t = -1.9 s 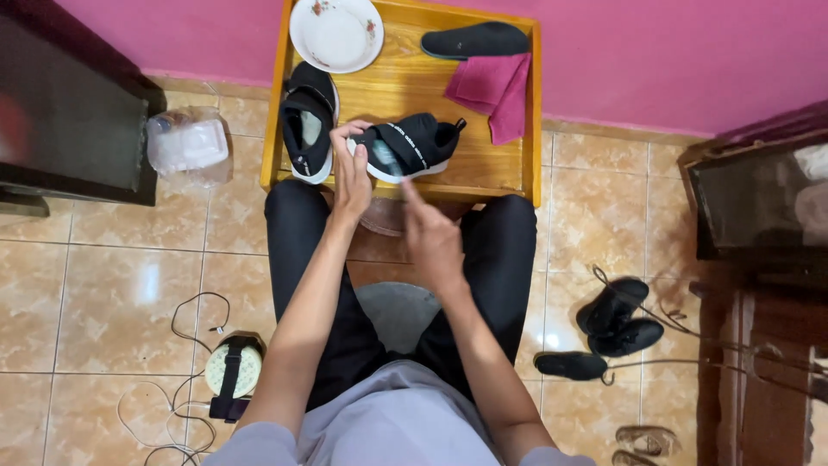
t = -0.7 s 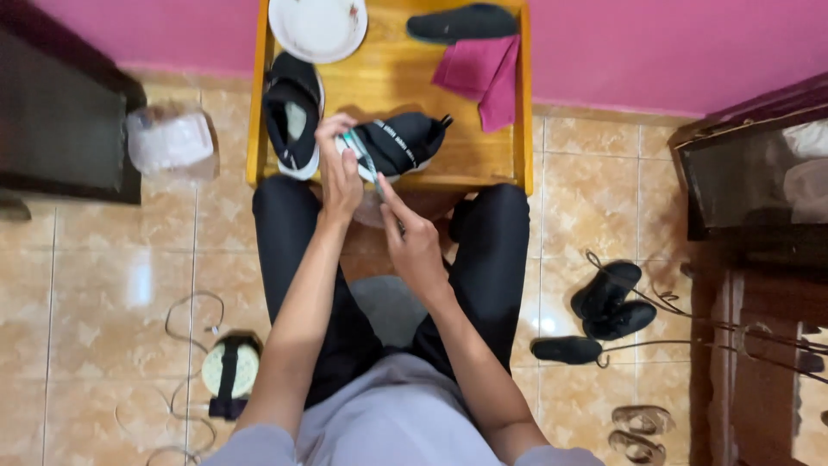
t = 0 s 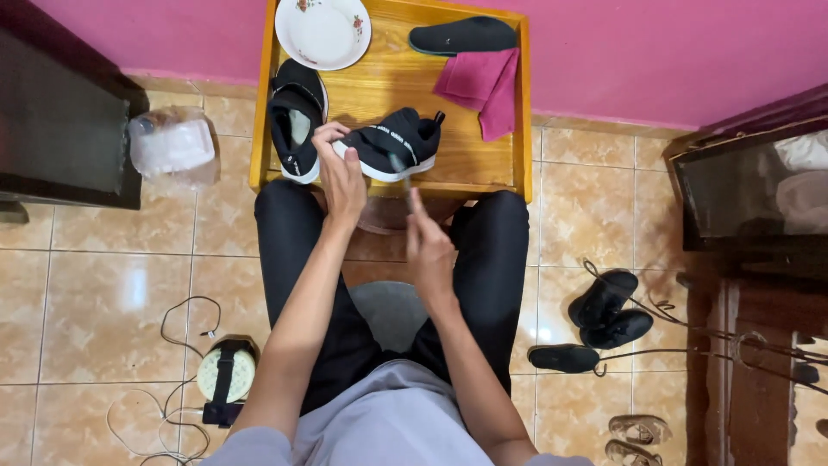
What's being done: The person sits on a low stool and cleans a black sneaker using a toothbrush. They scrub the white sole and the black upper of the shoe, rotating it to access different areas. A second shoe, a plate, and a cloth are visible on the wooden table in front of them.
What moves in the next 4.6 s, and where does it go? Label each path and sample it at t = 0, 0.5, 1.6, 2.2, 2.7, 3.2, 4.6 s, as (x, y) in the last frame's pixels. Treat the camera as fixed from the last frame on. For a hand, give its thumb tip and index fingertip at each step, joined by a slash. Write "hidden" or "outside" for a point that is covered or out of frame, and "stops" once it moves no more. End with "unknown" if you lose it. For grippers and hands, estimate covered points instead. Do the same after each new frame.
black sneaker with white sole: (387, 145) (379, 133) (387, 132) (392, 133) stops
toothbrush with green and white bristles: (405, 179) (395, 161) (426, 147) (429, 140) (422, 139) (451, 145) (450, 125)
left hand: (346, 147)/(342, 138) (326, 127)/(328, 131) (318, 126)/(328, 132) (321, 127)/(335, 132) (322, 127)/(332, 135) (352, 130)/(331, 131) (353, 132)/(333, 131)
right hand: (411, 222)/(415, 187) (405, 210)/(406, 177) (428, 190)/(430, 159) (433, 178)/(435, 151) (426, 181)/(428, 149) (449, 176)/(453, 151) (453, 161)/(453, 136)

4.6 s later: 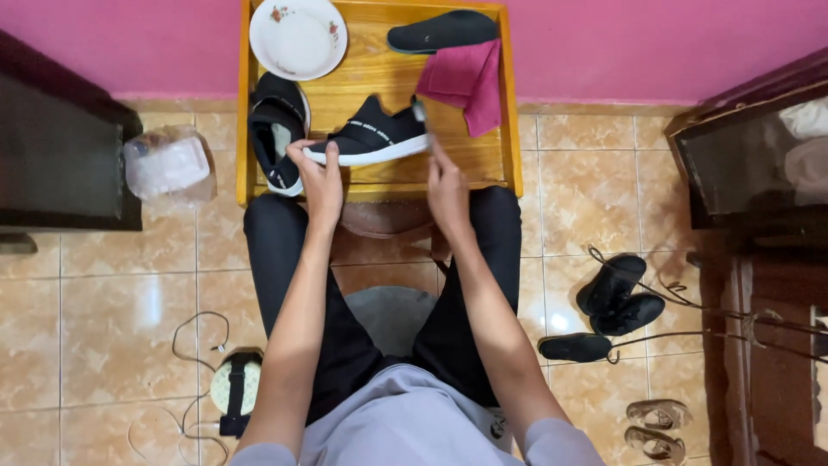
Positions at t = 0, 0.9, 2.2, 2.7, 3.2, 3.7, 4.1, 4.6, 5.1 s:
black sneaker with white sole: (371, 136) (369, 136) (375, 146) (381, 148) (383, 149) (379, 150) (373, 146) (363, 154) (368, 152)
toothbrush with green and white bristles: (427, 128) (424, 141) (385, 155) (368, 157) (405, 135) (430, 135) (379, 154) (419, 149) (378, 174)
left hand: (331, 143)/(311, 144) (329, 144)/(309, 144) (342, 151)/(320, 143) (354, 157)/(331, 144) (361, 160)/(338, 143) (358, 159)/(336, 144) (347, 149)/(325, 140) (356, 169)/(312, 156) (346, 165)/(312, 168)
right hand: (433, 164)/(431, 138) (433, 178)/(430, 150) (405, 197)/(390, 164) (395, 203)/(376, 169) (421, 181)/(413, 146) (445, 179)/(437, 146) (398, 200)/(383, 167) (425, 192)/(425, 158) (396, 215)/(384, 184)

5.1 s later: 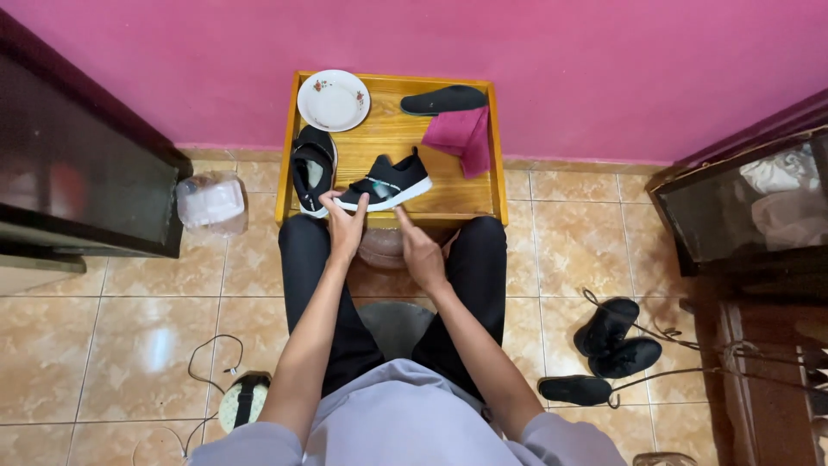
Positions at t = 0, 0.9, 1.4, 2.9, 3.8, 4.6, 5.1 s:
toothbrush with green and white bristles: (391, 201) (400, 190) (414, 185) (431, 193) (421, 176) (401, 184) (423, 180)
left hand: (366, 193)/(339, 195) (360, 191)/(337, 194) (359, 193)/(336, 195) (357, 193)/(338, 195) (360, 181)/(341, 180) (351, 176)/(335, 178) (352, 176)/(336, 179)
right hand: (404, 234)/(395, 208) (410, 228)/(405, 200) (420, 220)/(417, 193) (433, 222)/(435, 200) (427, 207)/(425, 186) (414, 216)/(408, 193) (424, 209)/(425, 186)

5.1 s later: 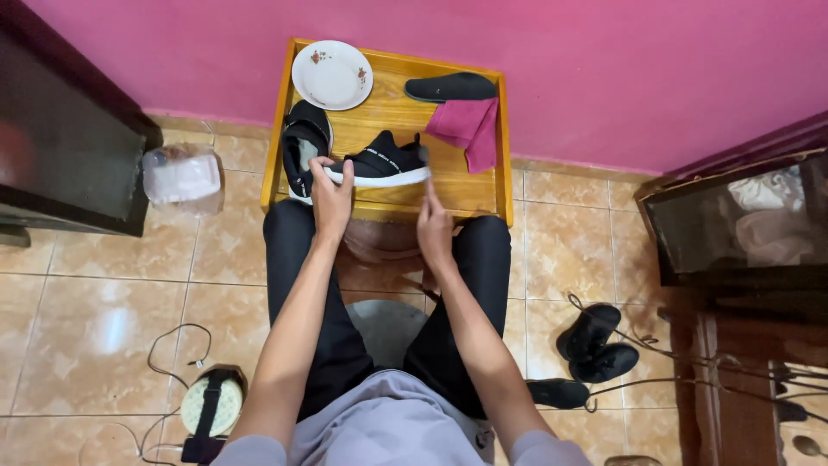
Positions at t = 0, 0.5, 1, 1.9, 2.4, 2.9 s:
toothbrush with green and white bristles: (427, 171) (431, 169) (402, 176) (395, 176) (416, 173) (415, 154)
left hand: (349, 161)/(330, 164) (345, 158)/(329, 161) (344, 161)/(327, 162) (345, 161)/(328, 162) (350, 164)/(333, 163) (367, 175)/(346, 161)
right hand: (426, 203)/(428, 178) (431, 196)/(434, 177) (411, 215)/(409, 185) (400, 217)/(399, 186) (415, 208)/(418, 181) (420, 190)/(419, 165)

